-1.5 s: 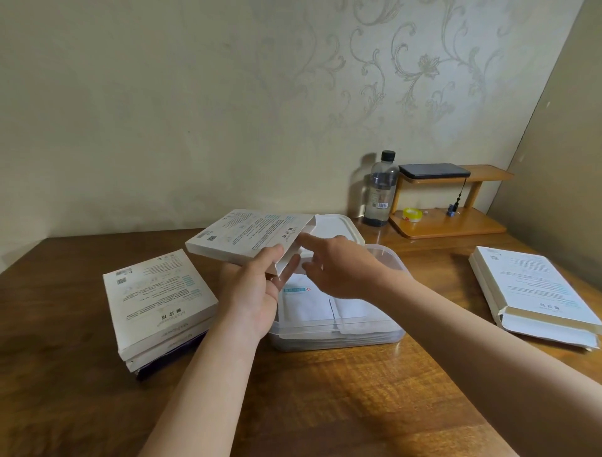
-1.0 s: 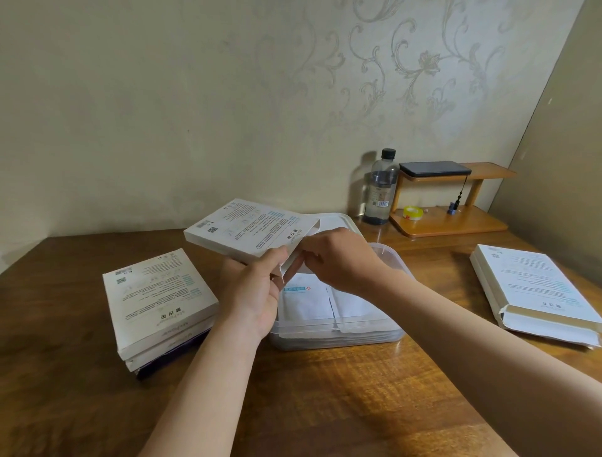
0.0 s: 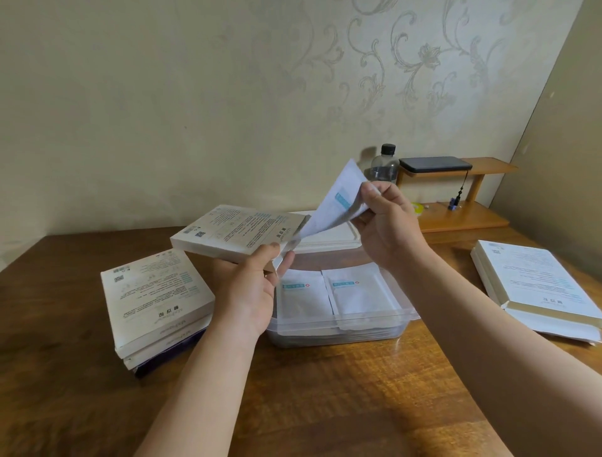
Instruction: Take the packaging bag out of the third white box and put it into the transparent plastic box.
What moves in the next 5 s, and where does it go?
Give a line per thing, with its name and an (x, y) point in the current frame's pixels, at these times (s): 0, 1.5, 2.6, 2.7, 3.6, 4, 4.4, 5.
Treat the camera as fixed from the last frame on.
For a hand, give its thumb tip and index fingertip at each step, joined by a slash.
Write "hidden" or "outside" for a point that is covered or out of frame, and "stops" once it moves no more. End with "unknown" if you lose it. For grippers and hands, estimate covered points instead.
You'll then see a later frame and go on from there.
white cardboard box with printed text: (241, 234) (236, 233) (239, 231) (239, 232) (253, 232) (249, 230) stops
white sachet with teal label: (335, 204) (307, 297) (302, 300) (302, 300) (307, 299) stops
white sachet with teal label: hidden hidden hidden hidden hidden (304, 248) (335, 230) (360, 269)
right hand: (359, 190)/(367, 197) (310, 312)/(293, 275) (302, 321)/(284, 279) (302, 320)/(285, 280) (306, 246)/(286, 238) (319, 243)/(311, 235) (361, 221)/(361, 224) (361, 234)/(360, 231)

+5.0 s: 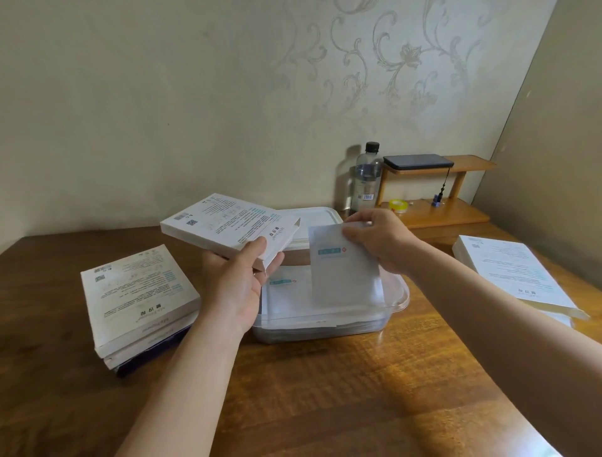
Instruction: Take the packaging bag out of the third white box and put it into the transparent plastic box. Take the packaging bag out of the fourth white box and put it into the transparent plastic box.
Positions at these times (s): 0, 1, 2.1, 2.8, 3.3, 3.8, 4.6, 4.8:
white cardboard box with printed text: (230, 225) (233, 223) (285, 218) (469, 214) (520, 249) (507, 262) stops
white sachet with teal label: (343, 265) (345, 288) stops
left hand: (266, 241)/(241, 220) (268, 243)/(245, 222) (272, 218)/(276, 213) (476, 219)/(473, 223) (510, 251)/(517, 262) (493, 266)/(488, 285) (457, 237)/(442, 221) (397, 231)/(396, 218)
right hand: (345, 230)/(344, 227) (333, 303)/(318, 264) (344, 263)/(335, 243) (557, 235)/(542, 235) (598, 282)/(575, 287) (575, 291)/(567, 295) (548, 234)/(533, 233) (457, 226)/(450, 226)

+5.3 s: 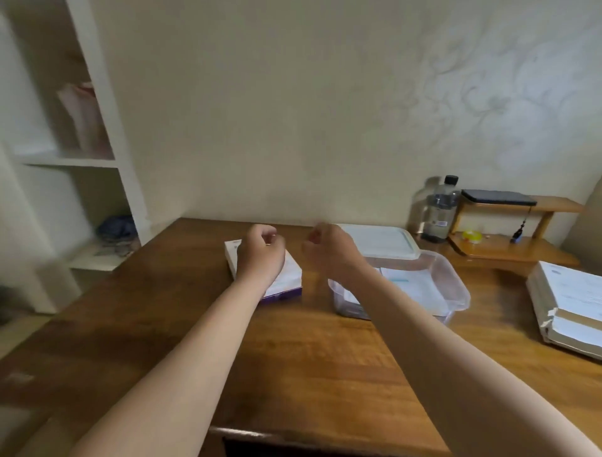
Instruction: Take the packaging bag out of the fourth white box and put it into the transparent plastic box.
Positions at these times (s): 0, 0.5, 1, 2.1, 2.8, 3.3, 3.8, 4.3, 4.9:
white cardboard box with printed text: (280, 269) (253, 256) (260, 256) (368, 232) (362, 232) (361, 232) (353, 222) (340, 223) (336, 227)
left hand: (274, 236)/(276, 228) (235, 260)/(230, 259) (244, 261)/(242, 255) (370, 238)/(363, 231) (373, 237)/(363, 230) (372, 237)/(362, 230) (359, 226)/(353, 217) (348, 230)/(345, 218) (342, 230)/(339, 222)
right hand: (309, 242)/(309, 252) (271, 259)/(276, 244) (276, 259)/(283, 244) (392, 251)/(379, 245) (379, 245)/(377, 244) (383, 244)/(379, 245) (392, 239)/(387, 241) (386, 245)/(382, 246) (387, 250)/(383, 249)

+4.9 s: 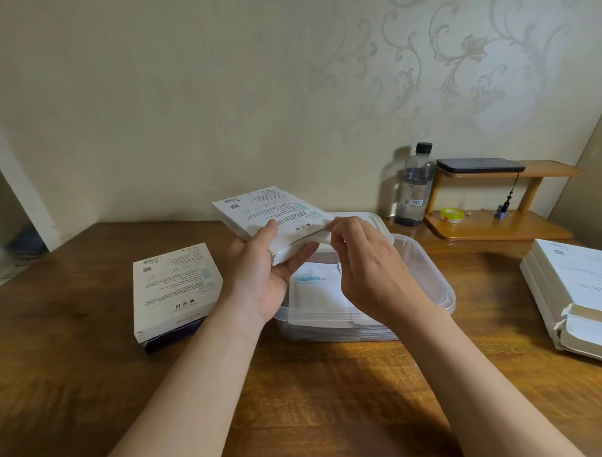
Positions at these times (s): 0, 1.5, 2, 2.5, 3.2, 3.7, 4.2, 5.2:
white cardboard box with printed text: (273, 220) (306, 221) (299, 226) (305, 232) (305, 229) (287, 229) (276, 223) (305, 221)
left hand: (279, 222)/(278, 211) (311, 231)/(304, 221) (290, 217)/(296, 216) (293, 218)/(299, 218) (287, 219)/(292, 219) (292, 226)/(285, 215) (294, 230)/(291, 213) (325, 239)/(322, 211)
right hand: (344, 246)/(337, 246) (366, 246)/(361, 234) (351, 243)/(347, 222) (346, 237)/(367, 206) (357, 242)/(360, 201) (354, 231)/(351, 217) (301, 265)/(301, 260) (352, 241)/(345, 249)

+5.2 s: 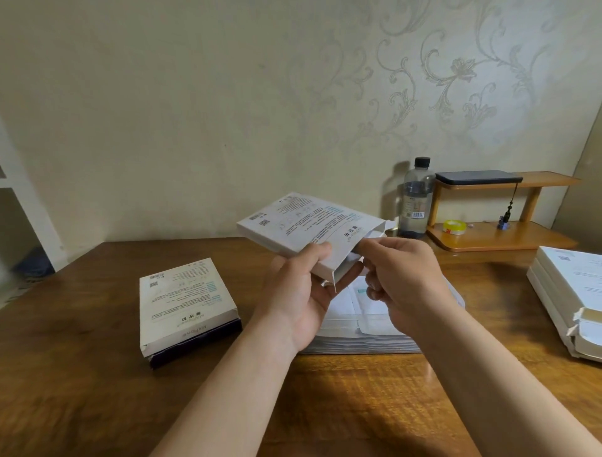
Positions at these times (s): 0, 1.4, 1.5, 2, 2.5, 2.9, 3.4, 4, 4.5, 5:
white cardboard box with printed text: (310, 229) (260, 233) (259, 233) (262, 237) (256, 238) (258, 238) (261, 237) (263, 236) (263, 233) (263, 229)
white sachet with teal label: hidden (329, 207) (348, 202) (366, 254) (341, 287) (327, 294) (319, 302) (319, 303) (323, 300) (323, 300)
left hand: (330, 246)/(326, 219) (269, 224)/(272, 221) (270, 224)/(272, 223) (276, 229)/(270, 225) (273, 229)/(263, 226) (274, 228)/(264, 226) (277, 228)/(267, 225) (278, 229)/(270, 225) (278, 229)/(269, 223) (286, 233)/(276, 220)
right hand: (357, 249)/(350, 257) (369, 189)/(367, 186) (397, 179)/(389, 170) (380, 201)/(378, 207) (358, 273)/(346, 265) (337, 290)/(332, 274) (311, 321)/(303, 284) (312, 326)/(306, 286) (311, 228)/(316, 236) (303, 236)/(310, 246)

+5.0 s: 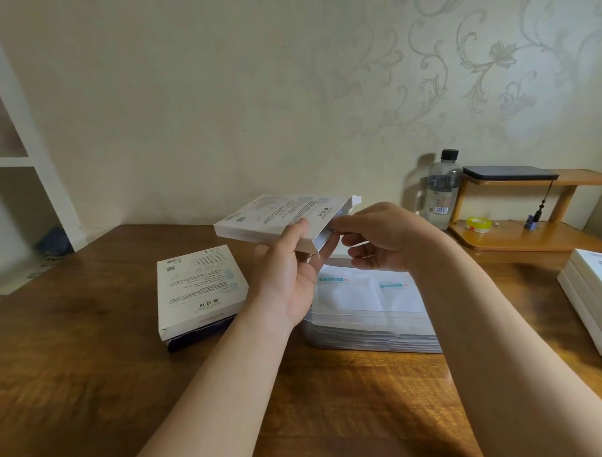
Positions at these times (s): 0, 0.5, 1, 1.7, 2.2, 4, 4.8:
white cardboard box with printed text: (284, 218) (285, 219) (284, 226) (280, 231) (287, 230) (291, 228) (285, 229)
white sachet with teal label: hidden hidden (324, 215) (375, 193) (406, 269) (410, 303) (410, 299)
left hand: (308, 223)/(298, 209) (312, 225)/(299, 212) (302, 219)/(300, 219) (305, 220)/(303, 217) (307, 220)/(296, 213) (310, 223)/(297, 216) (297, 217)/(299, 220)
right hand: (325, 227)/(332, 237) (335, 232)/(333, 237) (339, 192)/(342, 197) (421, 148)/(431, 162) (401, 233)/(409, 225) (383, 339)/(386, 287) (341, 212)/(337, 215)

